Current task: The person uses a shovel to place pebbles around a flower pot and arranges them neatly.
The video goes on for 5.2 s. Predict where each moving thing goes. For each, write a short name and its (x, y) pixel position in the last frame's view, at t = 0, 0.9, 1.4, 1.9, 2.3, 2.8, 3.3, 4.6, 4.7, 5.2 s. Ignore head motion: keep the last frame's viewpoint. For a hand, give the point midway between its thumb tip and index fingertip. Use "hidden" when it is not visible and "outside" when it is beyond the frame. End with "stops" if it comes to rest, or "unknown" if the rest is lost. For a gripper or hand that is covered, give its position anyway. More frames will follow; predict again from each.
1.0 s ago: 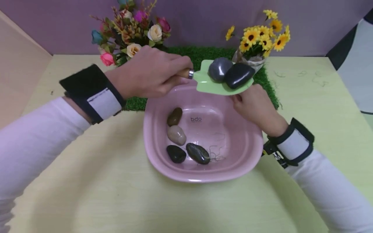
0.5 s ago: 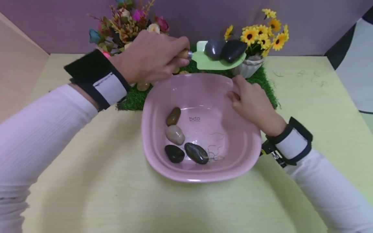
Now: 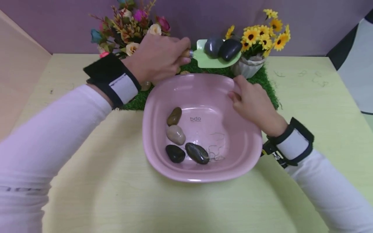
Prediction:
green shovel with wooden handle: (205, 55) (208, 63) (207, 65) (206, 67) (207, 68) (205, 70) (205, 70) (213, 71) (214, 70) (217, 68)
round gray pebble: (213, 47) (216, 57) (215, 59) (216, 65) (216, 67) (214, 70) (213, 71) hidden hidden hidden
smooth black pebble: (230, 50) (229, 60) (229, 63) (228, 68) (228, 70) (227, 73) (226, 74) hidden hidden hidden
left hand: (188, 57) (194, 63) (194, 66) (194, 69) (195, 70) (195, 74) (196, 74) (195, 71) (196, 72) (199, 69)

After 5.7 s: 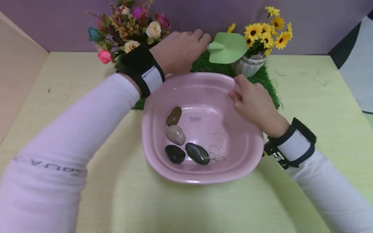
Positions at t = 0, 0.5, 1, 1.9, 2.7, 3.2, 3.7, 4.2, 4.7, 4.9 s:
green shovel with wooden handle: (221, 48) (201, 51) (178, 82) (177, 102) (172, 112) (167, 116) (180, 128) (193, 136) (194, 136) (197, 134)
brown oval pebble: (174, 116) (174, 116) (174, 116) (177, 127) (178, 138) (181, 141) (192, 143) (202, 144) (204, 145) (207, 144)
beige pebble: (176, 135) (176, 135) (176, 135) (176, 140) (179, 146) (189, 148) (205, 155) (218, 153) (220, 153) (224, 151)
black triangular pebble: (175, 154) (175, 154) (175, 154) (176, 155) (180, 158) stops
long dark striped pebble: (198, 153) (198, 153) (198, 153) (198, 153) (201, 154) (205, 152) (218, 145) (223, 137) (223, 135) (223, 133)
left hand: (201, 50) (184, 39) (164, 75) (172, 82) (164, 99) (157, 102) (167, 117) (183, 131) (184, 128) (185, 127)

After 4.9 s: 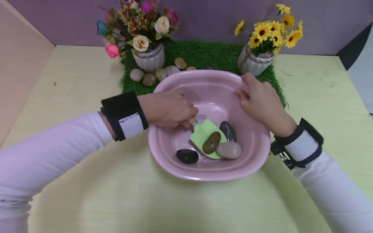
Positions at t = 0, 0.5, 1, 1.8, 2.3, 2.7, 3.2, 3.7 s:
green shovel with wooden handle: (202, 132) (209, 129) (213, 124) (214, 125) (217, 121) (217, 90) (209, 59) hidden
brown oval pebble: (212, 142) (218, 135) (221, 128) (217, 127) (221, 123) (222, 91) (212, 58) hidden
beige pebble: (228, 150) (237, 146) (242, 135) (233, 139) (237, 135) (242, 102) (235, 64) hidden
left hand: (191, 125) (195, 122) (196, 117) (196, 117) (199, 115) (193, 87) (184, 60) unknown

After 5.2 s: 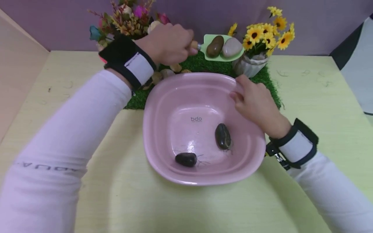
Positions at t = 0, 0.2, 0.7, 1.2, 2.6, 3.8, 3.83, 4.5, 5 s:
green shovel with wooden handle: hidden (211, 52) (212, 60) (210, 65) (211, 67) (213, 68) (213, 68) (209, 67) (209, 64)
brown oval pebble: hidden (215, 51) (216, 59) (215, 65) (216, 71) (224, 74) (225, 74) (227, 73) (228, 71)
beige pebble: hidden (231, 52) (231, 59) (230, 67) (230, 73) (236, 74) (237, 74) hidden hidden

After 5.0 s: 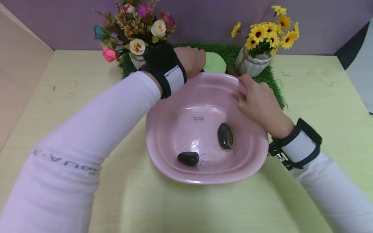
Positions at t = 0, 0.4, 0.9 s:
green shovel with wooden handle: (212, 63) (215, 52) (225, 29)
left hand: (200, 61) (199, 52) (205, 20)

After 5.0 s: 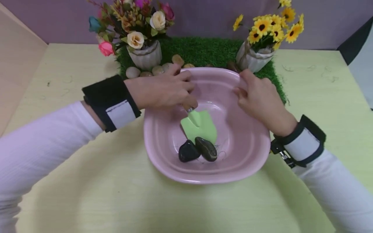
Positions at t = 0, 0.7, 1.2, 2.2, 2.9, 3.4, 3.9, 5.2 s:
green shovel with wooden handle: (197, 124) (189, 133) (194, 132) (204, 129) (206, 114) (199, 97) (189, 96) (190, 59)
black triangular pebble: (189, 151) (188, 155) (196, 156) (211, 153) (217, 138) (210, 119) (200, 111) (206, 66)
long dark striped pebble: (206, 149) (206, 151) (213, 151) (230, 146) (237, 128) (231, 106) (218, 103) (216, 56)
left hand: (189, 111) (182, 118) (188, 124) (195, 120) (194, 106) (188, 90) (179, 91) (171, 60)

